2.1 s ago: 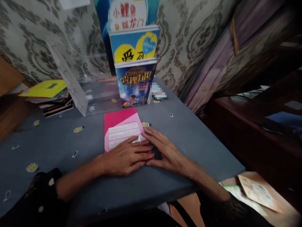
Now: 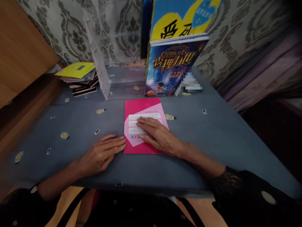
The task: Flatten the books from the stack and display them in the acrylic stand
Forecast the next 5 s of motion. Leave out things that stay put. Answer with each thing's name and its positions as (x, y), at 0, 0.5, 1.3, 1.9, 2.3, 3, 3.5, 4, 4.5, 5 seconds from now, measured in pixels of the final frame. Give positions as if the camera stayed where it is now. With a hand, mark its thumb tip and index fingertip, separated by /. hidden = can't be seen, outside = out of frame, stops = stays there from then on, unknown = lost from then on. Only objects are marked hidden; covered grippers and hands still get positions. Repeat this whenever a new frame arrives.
pink picture book with fox and tiger cover: (145, 124) (145, 124) (145, 124) (145, 124) (146, 128) (150, 152) (152, 157) (152, 114) (154, 122) (151, 128)
left hand: (114, 150)/(129, 146) (128, 158)/(146, 152) (164, 166)/(180, 162) (165, 168)/(180, 158) (144, 134)/(153, 128) (135, 154)/(147, 147) (134, 156)/(148, 153) unknown
right hand: (138, 136)/(134, 125) (144, 128)/(137, 120) (138, 127)/(135, 115) (147, 112)/(150, 101) (150, 126)/(152, 112) (167, 172)/(157, 163) unknown

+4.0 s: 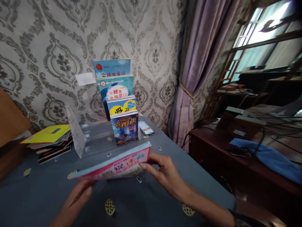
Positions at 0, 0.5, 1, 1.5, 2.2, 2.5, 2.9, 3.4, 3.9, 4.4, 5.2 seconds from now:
pink picture book with fox and tiger cover: (115, 166) (124, 171) (124, 178) (122, 173) stops
right hand: (141, 163)/(140, 167) (134, 155)/(135, 157) (134, 163)/(131, 163) (131, 156)/(127, 157) (130, 156)/(125, 154) (130, 157)/(125, 155) (130, 156)/(126, 155) (130, 156)/(126, 155) (130, 156)/(126, 155) (130, 156)/(125, 152) (133, 161)/(128, 156)

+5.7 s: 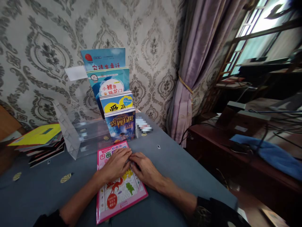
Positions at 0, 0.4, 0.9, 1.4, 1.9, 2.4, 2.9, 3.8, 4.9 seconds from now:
left hand: (129, 162)/(134, 153) (131, 167)/(136, 158) (133, 175)/(139, 165) (136, 185)/(141, 174) (137, 208)/(143, 176) (139, 203)/(144, 176) (140, 200)/(147, 185) (131, 212)/(147, 196) outside/(109, 220)
right hand: (132, 164)/(126, 162) (133, 169)/(128, 166) (137, 176)/(129, 175) (140, 186)/(132, 185) (140, 204)/(133, 191) (141, 201)/(134, 193) (144, 202)/(139, 206) (145, 205)/(142, 211) (134, 216)/(129, 216)

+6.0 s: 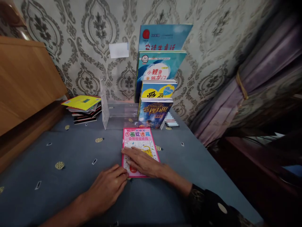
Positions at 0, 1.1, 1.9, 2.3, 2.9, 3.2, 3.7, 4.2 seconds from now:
pink picture book with fox and tiger cover: (139, 150) (139, 150) (139, 150) (139, 150) (139, 154) (139, 154) (133, 155) (135, 161)
left hand: (126, 179)/(131, 179) (126, 146)/(124, 139) (125, 139)/(123, 136) (124, 139)/(123, 136) (127, 143)/(130, 142) (125, 144)/(128, 141) (122, 146)/(125, 141) (122, 150)/(128, 145)
right hand: (128, 162)/(120, 152) (144, 154)/(143, 145) (145, 157)/(143, 145) (143, 156)/(141, 146) (143, 155)/(140, 145) (143, 151)/(142, 140) (145, 153)/(137, 145) (145, 162)/(134, 152)

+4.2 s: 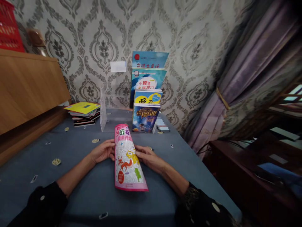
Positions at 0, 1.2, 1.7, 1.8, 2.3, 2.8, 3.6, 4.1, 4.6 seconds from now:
pink picture book with fox and tiger cover: (127, 156) (119, 132) (111, 63) (113, 68) (115, 77) (116, 82) (107, 68) (112, 62) (114, 66)
left hand: (116, 145)/(121, 142) (101, 125)/(108, 122) (91, 56)/(93, 52) (95, 62)/(98, 58) (101, 72)/(103, 70) (102, 76)/(104, 73) (93, 66)/(92, 61) (95, 56)/(95, 51) (99, 59)/(99, 55)
right hand: (134, 153)/(126, 147) (132, 128)/(127, 119) (125, 63)/(122, 56) (126, 68)/(124, 61) unknown

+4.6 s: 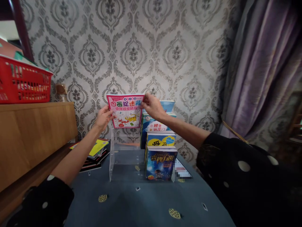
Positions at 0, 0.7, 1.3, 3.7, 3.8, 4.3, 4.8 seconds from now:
pink picture book with fox and tiger cover: (126, 112) (128, 119) stops
thin yellow book: (96, 147) (96, 147) (96, 147) (89, 149) (87, 155) (84, 160) (84, 151)
left hand: (115, 111)/(115, 107) (120, 115)/(119, 112) (121, 119)/(120, 117) (88, 164)/(91, 159) (82, 169)/(89, 163) (90, 171)/(89, 165) (86, 153)/(88, 152)
right hand: (141, 104)/(139, 99) (147, 109)/(141, 104) (149, 162)/(141, 159) outside outside outside (128, 225)/outside

